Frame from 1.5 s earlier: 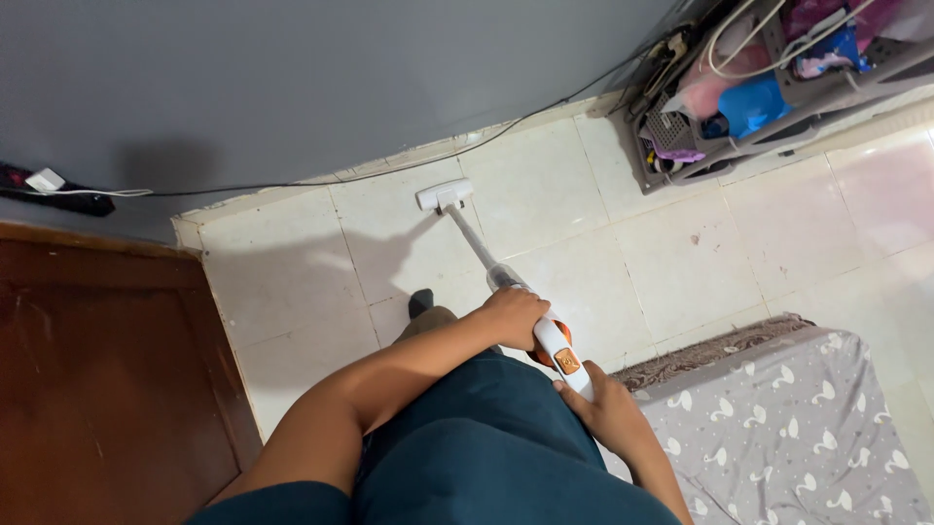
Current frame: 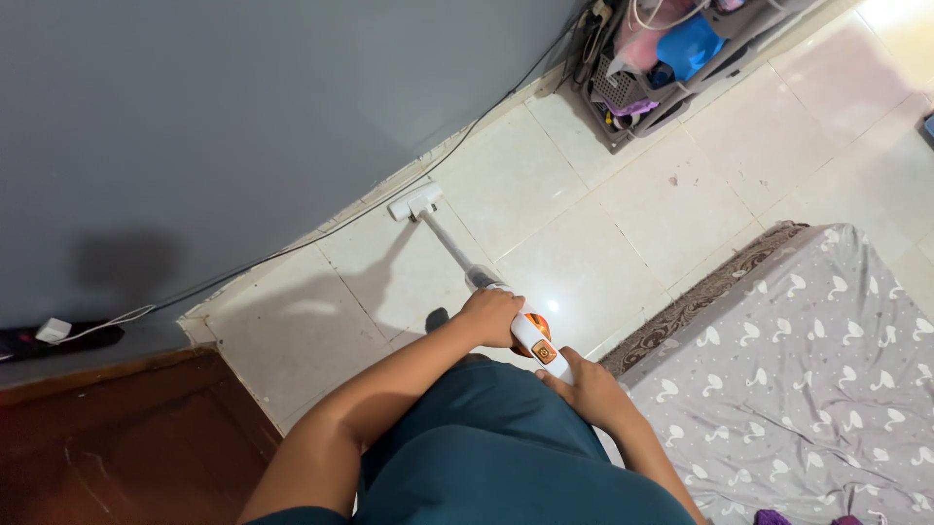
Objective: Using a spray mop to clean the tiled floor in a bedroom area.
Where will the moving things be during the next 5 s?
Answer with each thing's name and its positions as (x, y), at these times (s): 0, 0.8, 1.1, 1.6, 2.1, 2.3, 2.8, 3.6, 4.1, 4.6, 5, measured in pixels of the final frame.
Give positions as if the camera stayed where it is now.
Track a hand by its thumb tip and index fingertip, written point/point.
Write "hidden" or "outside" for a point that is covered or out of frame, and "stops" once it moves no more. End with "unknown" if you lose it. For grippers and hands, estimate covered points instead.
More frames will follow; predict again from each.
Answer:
white and orange stick vacuum-style mop: (483, 280) (539, 360) (556, 389) (577, 416) (565, 401) (546, 378) (494, 319) (431, 261) (440, 269) (473, 314) (501, 357)
left hand: (514, 338)/(522, 304) (587, 426)/(571, 387) (610, 463)/(589, 416) (637, 487)/(616, 443) (631, 469)/(608, 430) (604, 437)/(592, 404) (547, 371)/(537, 342) (480, 324)/(475, 291) (487, 332)/(480, 302) (524, 379)/(514, 344) (554, 430)/(542, 387)
right hand: (539, 378)/(553, 371) (617, 468)/(620, 444) (639, 505)/(647, 492) outside/(688, 518) (668, 520)/(680, 505) (646, 490)/(652, 474) (576, 412)/(596, 408) (488, 352)/(516, 351) (500, 365)/(526, 362) (542, 415)/(561, 410) (578, 469)/(594, 460)

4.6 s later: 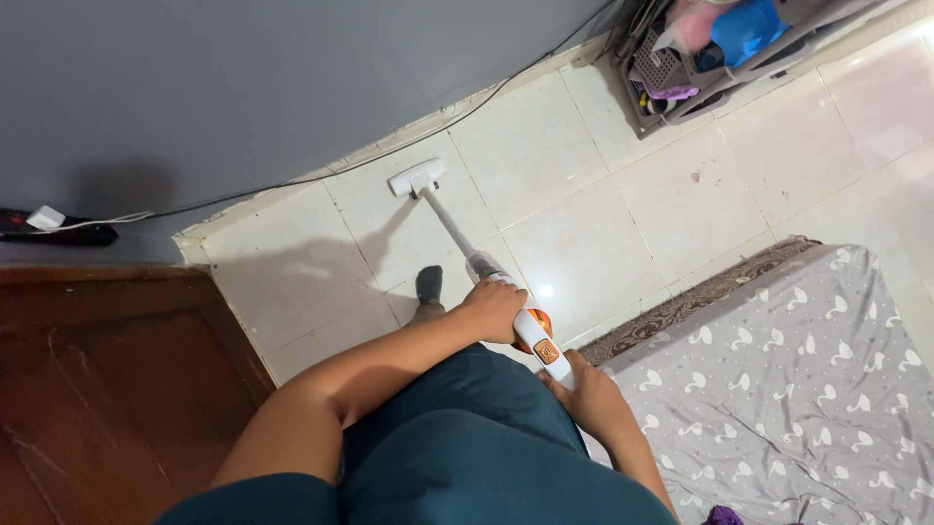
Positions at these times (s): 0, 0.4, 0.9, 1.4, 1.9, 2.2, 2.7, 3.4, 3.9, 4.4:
white and orange stick vacuum-style mop: (483, 268) (504, 316) (522, 376) (526, 389) (505, 347) (485, 304) (443, 237) (421, 196) (433, 235) (474, 312)
left hand: (524, 341)/(518, 306) (545, 396)/(538, 353) (563, 456)/(558, 420) (572, 471)/(559, 430) (540, 415)/(538, 382) (525, 374)/(519, 343) (466, 302)/(483, 268) (461, 261)/(461, 242) (463, 302)/(470, 274) (526, 389)/(515, 350)
right hand: (540, 375)/(558, 375) (565, 434)/(582, 428) (588, 512)/(604, 493) outside/(613, 498) (566, 472)/(582, 461) (540, 419)/(558, 411) (482, 345)/(505, 341) (467, 298)/(491, 301) (474, 348)/(495, 340) (540, 429)/(555, 404)

